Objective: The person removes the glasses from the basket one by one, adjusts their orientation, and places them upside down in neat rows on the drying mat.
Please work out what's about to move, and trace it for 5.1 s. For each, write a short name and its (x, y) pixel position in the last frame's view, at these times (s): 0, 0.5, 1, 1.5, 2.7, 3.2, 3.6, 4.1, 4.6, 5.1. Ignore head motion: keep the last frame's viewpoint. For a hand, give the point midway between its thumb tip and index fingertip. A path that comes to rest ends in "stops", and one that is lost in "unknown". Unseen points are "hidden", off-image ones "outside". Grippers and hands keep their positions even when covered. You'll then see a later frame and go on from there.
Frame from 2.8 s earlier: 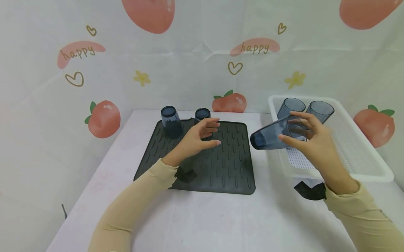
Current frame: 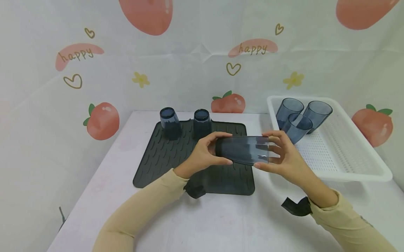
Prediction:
blue translucent drinking glass: (243, 150) (243, 150) (236, 149) (228, 146) (227, 133) (228, 126) (232, 126) stops
left hand: (230, 150) (228, 145) (226, 141) (224, 138) (226, 124) (230, 115) (235, 115) stops
right hand: (258, 150) (253, 155) (255, 156) (255, 162) (244, 179) (241, 184) stops

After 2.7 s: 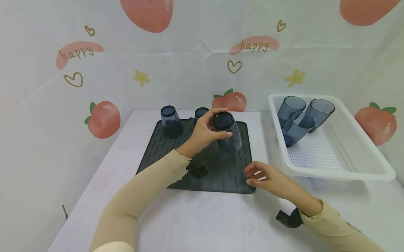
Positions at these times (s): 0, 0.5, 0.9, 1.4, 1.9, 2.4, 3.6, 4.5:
blue translucent drinking glass: (227, 132) (229, 125) (232, 125) stops
left hand: (227, 122) (231, 113) (236, 114) (238, 116) stops
right hand: (245, 178) (241, 183) (241, 184) (242, 184) (241, 184) (241, 183) (242, 183) (250, 168)

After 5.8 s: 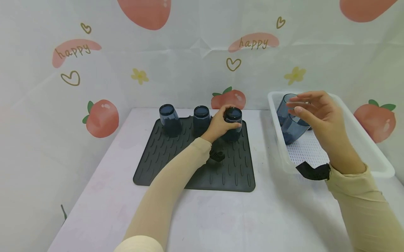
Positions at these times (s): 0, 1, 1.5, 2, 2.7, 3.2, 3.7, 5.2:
right hand: (296, 104) (314, 93) (308, 100) (301, 105) (295, 111) (295, 113) (294, 115) (294, 119)

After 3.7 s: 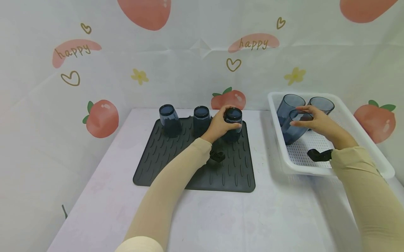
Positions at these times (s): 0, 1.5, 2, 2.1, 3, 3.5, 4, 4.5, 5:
blue translucent drinking glass: (296, 127) (296, 128) (298, 132) (299, 133) (311, 124) (314, 118) (300, 119) (282, 123) (267, 129)
left hand: (237, 116) (237, 116) (237, 116) (237, 116) (231, 108) (224, 110) (222, 116) (224, 122) (232, 132)
right hand: (294, 115) (294, 120) (297, 123) (298, 123) (313, 112) (319, 105) (307, 111) (290, 116) (276, 125)

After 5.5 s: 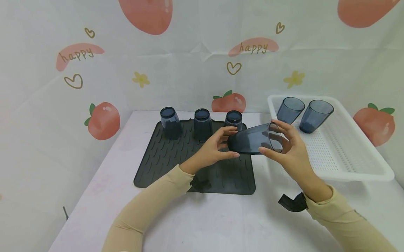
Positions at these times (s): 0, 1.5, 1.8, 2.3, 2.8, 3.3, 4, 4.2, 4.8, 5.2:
blue translucent drinking glass: (254, 140) (244, 148) (241, 150) (230, 147) (227, 146) (221, 144) (197, 139) (189, 141) (173, 147) (164, 147)
left hand: (236, 141) (228, 146) (228, 143) (224, 139) (221, 136) (218, 135) (194, 130) (185, 131) (170, 136) (160, 137)
right hand: (265, 135) (256, 151) (252, 155) (256, 158) (248, 177) (246, 187) stops

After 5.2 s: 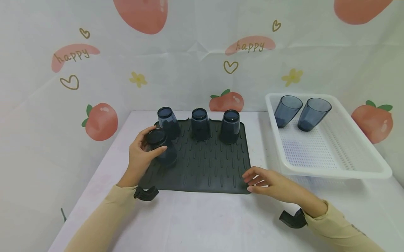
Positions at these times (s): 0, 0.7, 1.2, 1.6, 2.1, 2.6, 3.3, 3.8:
left hand: (157, 137) (155, 142) stops

